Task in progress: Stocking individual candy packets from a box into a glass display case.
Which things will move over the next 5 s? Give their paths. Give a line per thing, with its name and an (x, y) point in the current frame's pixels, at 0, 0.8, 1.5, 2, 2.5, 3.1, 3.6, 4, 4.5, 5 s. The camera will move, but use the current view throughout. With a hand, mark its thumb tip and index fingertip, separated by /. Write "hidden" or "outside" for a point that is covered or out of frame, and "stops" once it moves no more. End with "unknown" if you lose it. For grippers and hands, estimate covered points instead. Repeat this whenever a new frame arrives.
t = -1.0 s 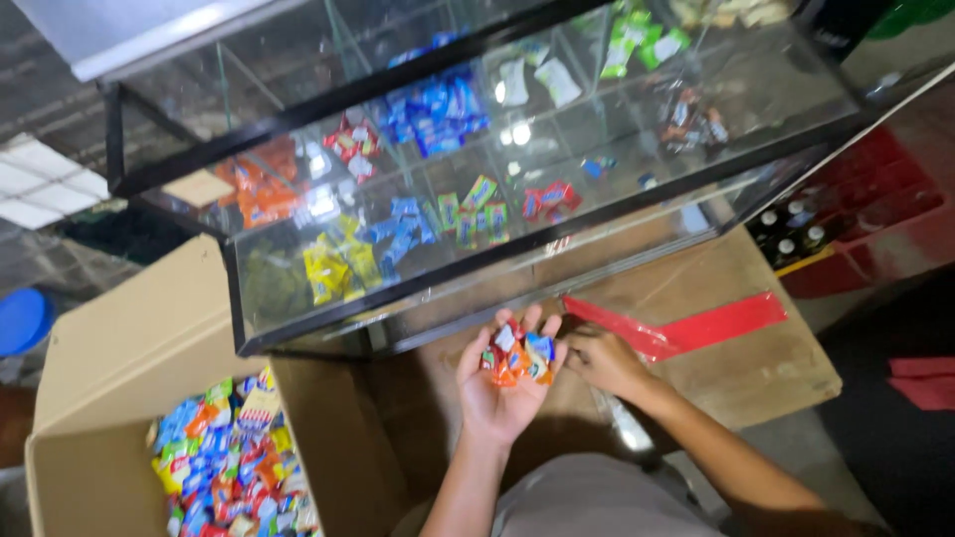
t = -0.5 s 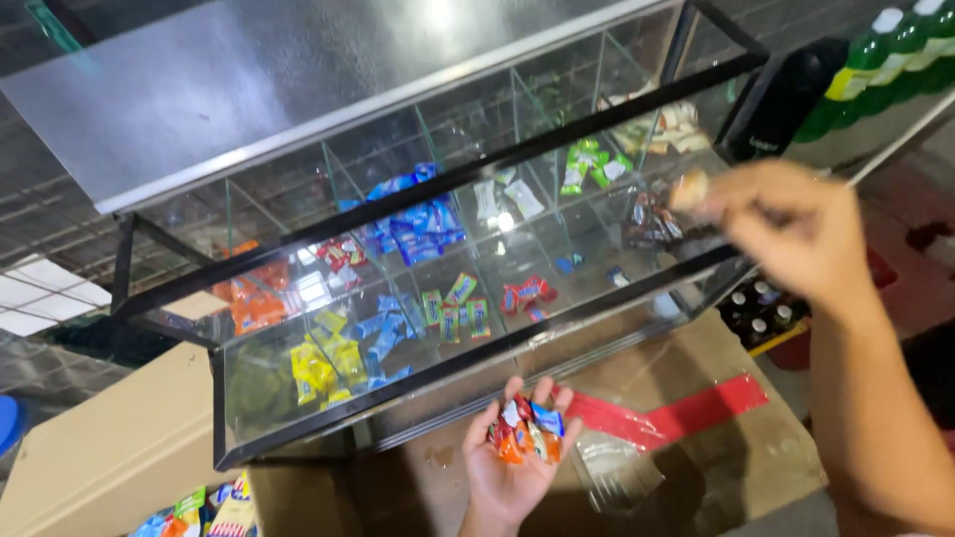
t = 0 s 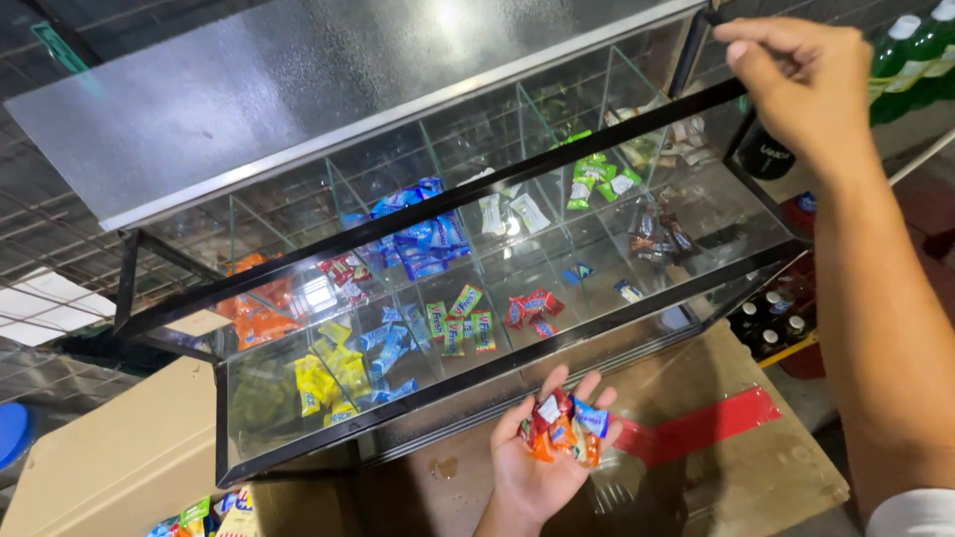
handful of wrapped candies: (560, 427) (577, 417) (582, 414) (579, 401) (560, 420) (472, 483) (388, 490) (386, 496) (421, 521) outside
beige and brown candy packet: (577, 440) (607, 441) (636, 323) (710, 40) hidden hidden hidden hidden hidden hidden
blue candy packet: (591, 418) (604, 397) (616, 406) (612, 394) (596, 411) (503, 460) hidden hidden hidden hidden
orange candy packet: hidden hidden (601, 430) (597, 419) (576, 436) (496, 499) (409, 504) (411, 505) outside (292, 456)
orange candy packet: hidden hidden hidden hidden hidden hidden hidden (401, 485) (394, 525) outside
left hand: (528, 398)/(559, 369) (545, 386)/(585, 346) (552, 379)/(591, 351) (547, 368)/(587, 341) (527, 388)/(574, 359) (441, 454)/(486, 411) (350, 459)/(368, 448) (349, 460)/(381, 433) (396, 474)/(426, 456) (324, 523)/(357, 489)
right hand: (741, 46)/(729, 29) (639, 448)/(606, 421) (667, 323)/(663, 316) (769, 20)/(778, 14) (619, 364)/(599, 348) (532, 453)/(505, 445) (448, 171)/(451, 173) (401, 289)/(405, 287) outside/(416, 529) (325, 441)/(303, 428)

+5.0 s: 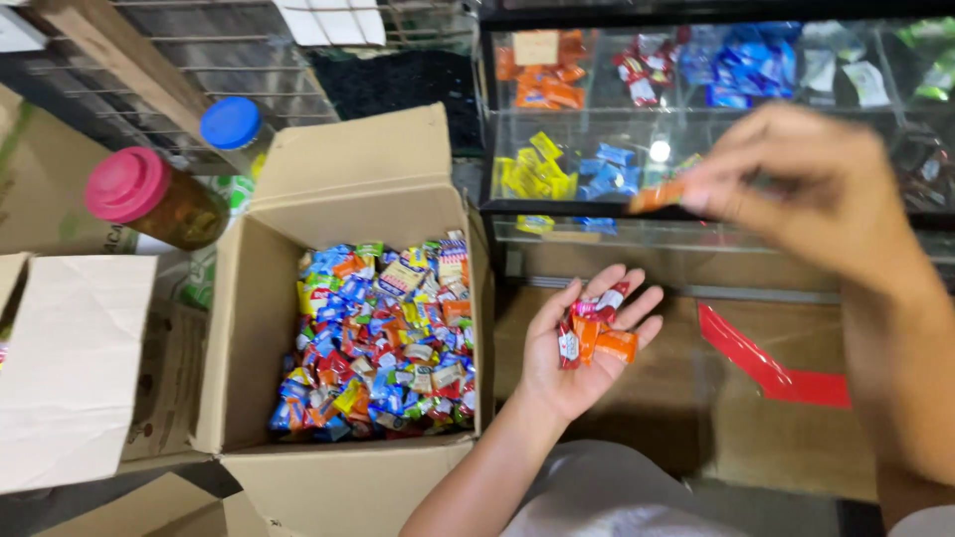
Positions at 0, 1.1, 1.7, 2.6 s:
handful of wrapped candies: (589, 325) (545, 303) (586, 317) (547, 277)
orange candy packet: (616, 345) (572, 311) (609, 326) outside
left hand: (574, 282)/(616, 270) (523, 262)/(568, 236) (572, 270)/(625, 252) (537, 231)/(596, 226)
right hand: (705, 196)/(695, 172) (605, 156)/(594, 150) (653, 346)/(631, 328) outside

